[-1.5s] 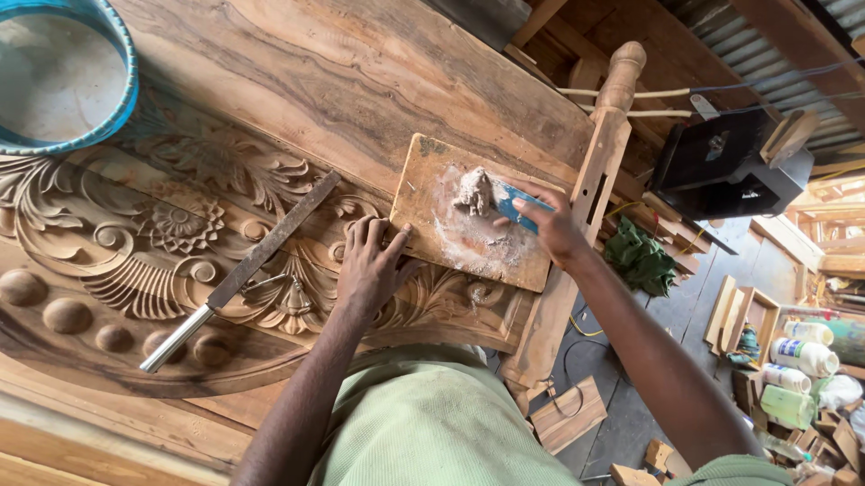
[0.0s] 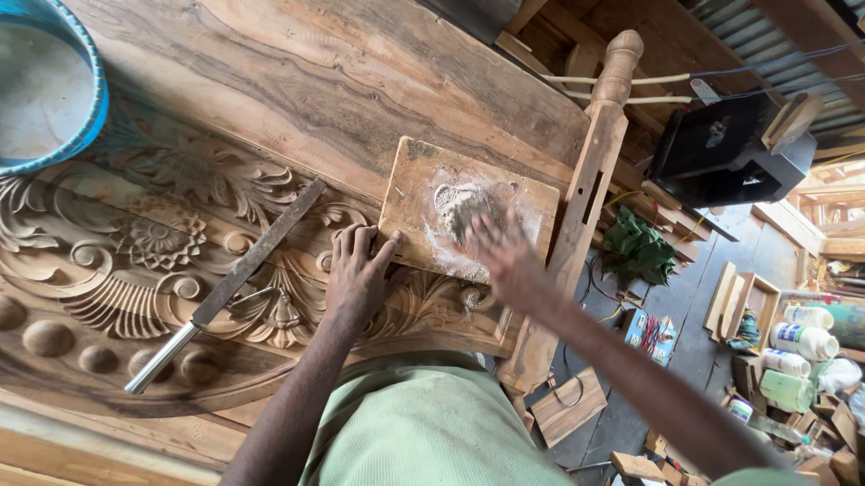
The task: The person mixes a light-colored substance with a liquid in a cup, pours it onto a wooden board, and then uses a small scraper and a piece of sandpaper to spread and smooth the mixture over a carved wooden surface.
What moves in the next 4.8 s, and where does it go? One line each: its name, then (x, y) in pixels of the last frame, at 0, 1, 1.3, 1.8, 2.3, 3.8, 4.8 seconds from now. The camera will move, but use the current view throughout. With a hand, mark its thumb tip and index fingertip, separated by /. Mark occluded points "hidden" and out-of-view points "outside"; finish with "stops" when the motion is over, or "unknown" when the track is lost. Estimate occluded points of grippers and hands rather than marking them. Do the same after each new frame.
small blue putty scraper: (484, 224) (456, 221) (488, 265) (468, 194) (510, 233) (517, 194) (481, 207)
right hand: (498, 253)/(467, 222) (489, 232)/(451, 231) (507, 270)/(479, 263) (499, 192)/(470, 200) (535, 239)/(498, 230) (520, 210)/(504, 198) (506, 236)/(474, 220)

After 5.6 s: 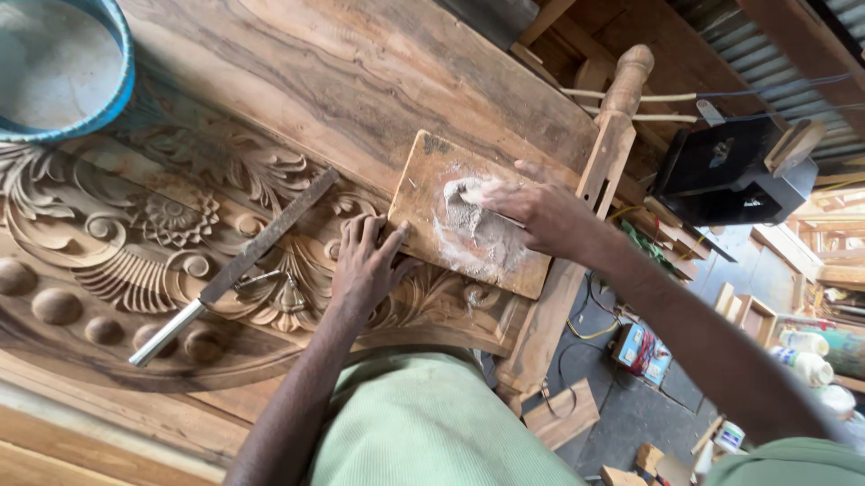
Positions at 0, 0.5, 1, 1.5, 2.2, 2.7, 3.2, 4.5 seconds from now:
small blue putty scraper: (481, 197) (500, 220) (465, 188) (496, 221) (523, 257) (506, 198) (499, 222) (512, 229)
right hand: (511, 228)/(479, 211) (530, 239)/(487, 235) (485, 217)/(448, 211) (520, 232)/(482, 236) (544, 257)/(509, 249) (506, 210)/(502, 184) (532, 247)/(491, 237) (556, 244)/(506, 246)

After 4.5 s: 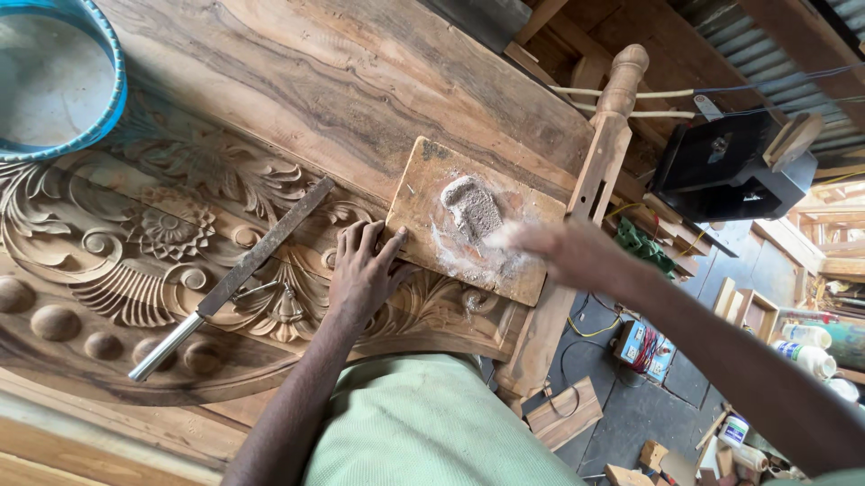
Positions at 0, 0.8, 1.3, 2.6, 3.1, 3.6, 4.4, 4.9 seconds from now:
small blue putty scraper: (508, 238) (497, 262) (481, 221) (521, 239) (505, 199) (499, 262) (456, 201) (466, 222)
right hand: (553, 252)/(503, 254) (521, 268)/(476, 261) (491, 261)/(465, 230) (528, 254)/(514, 234) (508, 215)/(502, 207) (515, 303)/(489, 266) (490, 210)/(457, 210) (499, 231)/(465, 231)

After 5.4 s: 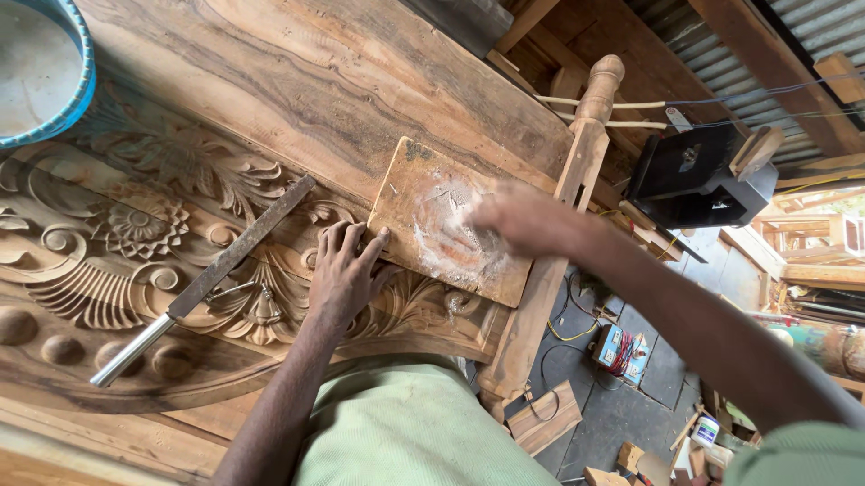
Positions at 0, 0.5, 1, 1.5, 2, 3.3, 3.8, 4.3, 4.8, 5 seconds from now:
small blue putty scraper: (474, 213) (480, 227) (471, 223) (473, 252) (488, 251) (562, 346) (519, 332) (540, 333) (510, 315) (504, 341)
left hand: (394, 272)/(382, 231) (392, 270)/(381, 229) (394, 270)/(382, 228) (397, 267)/(386, 226) (395, 268)/(386, 226) (370, 260)/(355, 219) (378, 262)/(360, 223) (379, 262)/(361, 223) (388, 258)/(367, 221) (388, 256)/(368, 220)
right hand: (501, 231)/(462, 232) (513, 236)/(477, 235) (488, 237)/(459, 225) (492, 293)/(468, 262) (524, 276)/(486, 271) (574, 360)/(576, 345) (549, 358)/(517, 345) (565, 357)/(536, 334) (531, 345)/(513, 310) (523, 374)/(505, 341)

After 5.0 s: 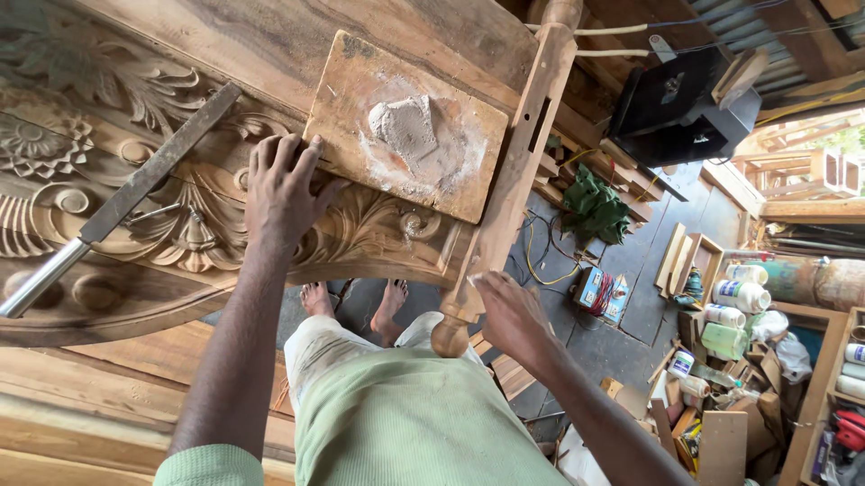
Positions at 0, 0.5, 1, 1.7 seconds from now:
small blue putty scraper: (476, 281) (482, 260) (485, 235) (486, 250)
right hand: (497, 314)/(478, 281) (511, 287)/(480, 274) (522, 265)/(489, 237) (515, 281)/(484, 251)

